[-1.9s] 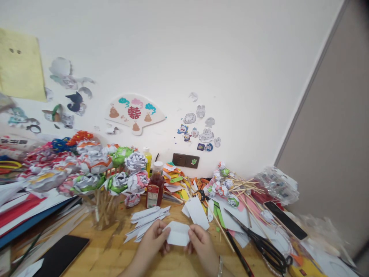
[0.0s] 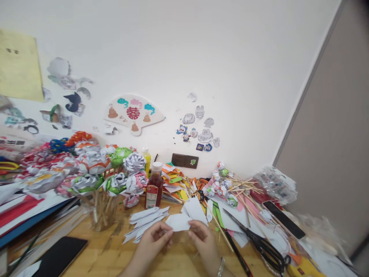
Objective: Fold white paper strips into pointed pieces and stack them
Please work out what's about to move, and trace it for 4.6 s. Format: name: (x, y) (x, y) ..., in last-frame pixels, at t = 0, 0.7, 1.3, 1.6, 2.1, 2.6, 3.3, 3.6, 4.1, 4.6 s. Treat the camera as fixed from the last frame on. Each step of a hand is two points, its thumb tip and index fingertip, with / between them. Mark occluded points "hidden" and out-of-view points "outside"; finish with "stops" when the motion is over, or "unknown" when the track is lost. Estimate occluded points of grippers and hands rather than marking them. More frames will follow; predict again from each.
white paper strip: (179, 222) (180, 224) (181, 225) (180, 226) (181, 230) (181, 235) (180, 239) (180, 238) (180, 242) (180, 236)
left hand: (173, 231)/(171, 234) (174, 230)/(172, 237) (177, 232)/(175, 218) (177, 233)/(176, 227) (178, 234)/(177, 235) (180, 239)/(178, 241) (182, 246)/(178, 249) (182, 245)/(176, 249) (179, 249)/(175, 249) (181, 244)/(177, 246)
right hand: (189, 233)/(189, 224) (190, 229)/(190, 232) (190, 230)/(193, 222) (190, 230)/(192, 218) (186, 234)/(186, 228) (184, 235)/(187, 228) (183, 244)/(184, 230) (181, 243)/(183, 230) (181, 245)/(182, 230) (185, 235)/(183, 225)

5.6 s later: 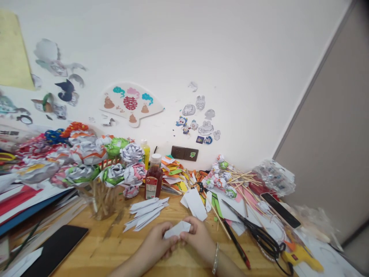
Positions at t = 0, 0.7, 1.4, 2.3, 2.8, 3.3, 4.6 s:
white paper strip: (178, 229) (175, 221) (173, 239) (177, 223) (178, 226) (178, 223) (180, 218)
left hand: (181, 236)/(175, 239) (171, 216)/(167, 223) (178, 227)/(178, 236) (177, 223)/(178, 223) (176, 223)/(177, 224) (173, 220)/(174, 217) (174, 222)/(172, 225)
right hand: (180, 234)/(182, 225) (183, 232)/(177, 237) (183, 231)/(180, 233) (188, 224)/(182, 218) (185, 229)/(180, 221) (186, 226)/(182, 226) (188, 223)/(188, 221)

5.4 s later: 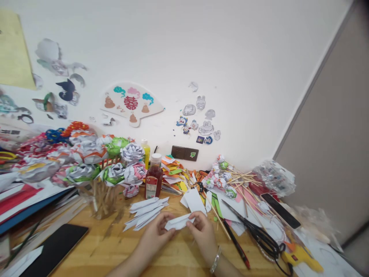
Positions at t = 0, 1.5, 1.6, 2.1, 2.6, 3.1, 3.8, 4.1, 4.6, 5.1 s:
white paper strip: (179, 222) (179, 228) (179, 228) (180, 228) (179, 227) (181, 232) (180, 227) (179, 229) (182, 235) (183, 235)
left hand: (176, 229)/(174, 219) (183, 234)/(180, 235) (183, 234)/(180, 234) (182, 239)/(179, 238) (181, 236)/(176, 236) (183, 238)/(180, 241) (177, 226)/(179, 228) (177, 222)/(177, 232) (184, 237)/(177, 242) (185, 238)/(179, 245)
right hand: (187, 223)/(189, 220) (183, 228)/(187, 222) (183, 229)/(187, 221) (186, 226)/(189, 216) (188, 221)/(188, 212) (184, 223)/(184, 225) (184, 227)/(184, 226) (183, 230)/(185, 228) (180, 237)/(181, 224) (187, 224)/(184, 219)

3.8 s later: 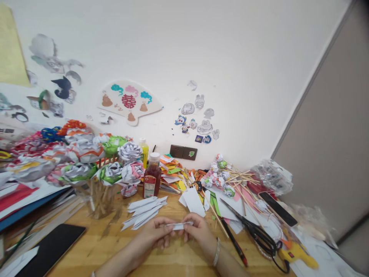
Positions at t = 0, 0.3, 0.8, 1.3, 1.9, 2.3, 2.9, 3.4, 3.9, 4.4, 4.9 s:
white paper strip: (178, 226) (177, 228) (181, 234) (182, 234) (182, 235) (183, 231) (181, 236) (181, 232) (183, 225) (178, 211) (154, 199)
left hand: (175, 224)/(177, 227) (175, 220)/(176, 231) (182, 236)/(175, 241) (183, 237)/(178, 244) (183, 240)/(177, 249) (182, 234)/(174, 243) (182, 238)/(179, 250) (180, 231)/(174, 244) (176, 223)/(172, 236) (169, 214)/(168, 224) (156, 205)/(164, 215)
right hand: (183, 226)/(182, 225) (181, 228)/(183, 227) (178, 235)/(180, 223) (185, 223)/(182, 218) (187, 220)/(182, 222) (191, 215)/(187, 216) (179, 231)/(176, 230) (185, 221)/(182, 219) (192, 213)/(189, 213) (196, 208)/(192, 207) (195, 221)/(188, 213)

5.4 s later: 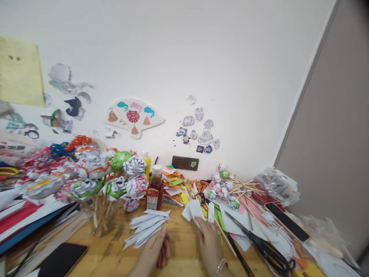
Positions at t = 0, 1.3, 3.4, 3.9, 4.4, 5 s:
white paper strip: (197, 213) (178, 234) (185, 250) (190, 252) (188, 250) (185, 251)
left hand: (166, 226)/(172, 241) (181, 246)/(186, 239) (190, 258)/(188, 257) unknown
right hand: (202, 231)/(195, 218) (191, 242)/(183, 235) (188, 237)/(188, 244) (189, 235)/(191, 244) (188, 239)/(185, 242) (181, 250)/(181, 253)

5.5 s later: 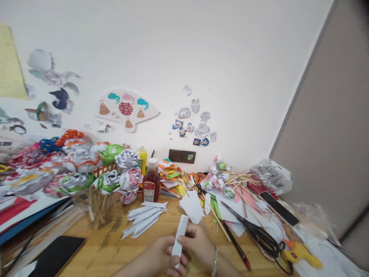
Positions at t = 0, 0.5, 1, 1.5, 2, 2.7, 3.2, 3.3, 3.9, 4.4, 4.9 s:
white paper strip: (179, 241) (180, 239) (180, 242) (179, 241) (179, 244) (181, 247) (179, 252) (178, 252) (181, 243) (183, 234) (182, 238)
left hand: (185, 259)/(185, 252) (187, 266)/(188, 255) (185, 252)/(187, 254) (185, 270)/(185, 255) (187, 256)/(185, 257) (184, 274)/(182, 276) (188, 257)/(185, 272) (186, 248)/(185, 270) (187, 256)/(185, 260) (182, 240)/(185, 249) (185, 247)/(184, 252)
right hand: (179, 239)/(178, 239) (178, 239)/(179, 241) (179, 238)/(179, 240) (178, 238)/(179, 241) (177, 239)/(180, 243) (186, 224)/(189, 241) (180, 238)/(184, 254) (181, 237)/(185, 254) (185, 230)/(185, 246) (193, 218)/(194, 232) (189, 225)/(186, 239)

